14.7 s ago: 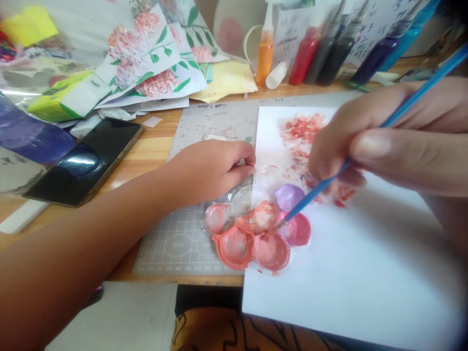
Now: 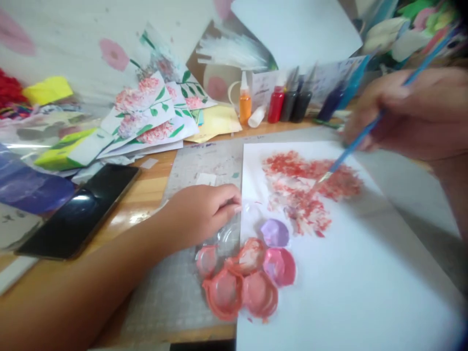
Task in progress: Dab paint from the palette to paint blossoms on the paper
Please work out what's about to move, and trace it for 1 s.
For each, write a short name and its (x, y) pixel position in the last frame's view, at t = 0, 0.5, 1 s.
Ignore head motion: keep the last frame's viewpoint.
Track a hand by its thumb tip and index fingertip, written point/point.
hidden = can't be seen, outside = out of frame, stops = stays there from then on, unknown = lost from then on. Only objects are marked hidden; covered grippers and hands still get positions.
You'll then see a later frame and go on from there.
blue paintbrush: (379, 117) (354, 140) (365, 143)
right hand: (365, 93)/(337, 126) (364, 128)/(354, 149) (367, 134)/(361, 154)

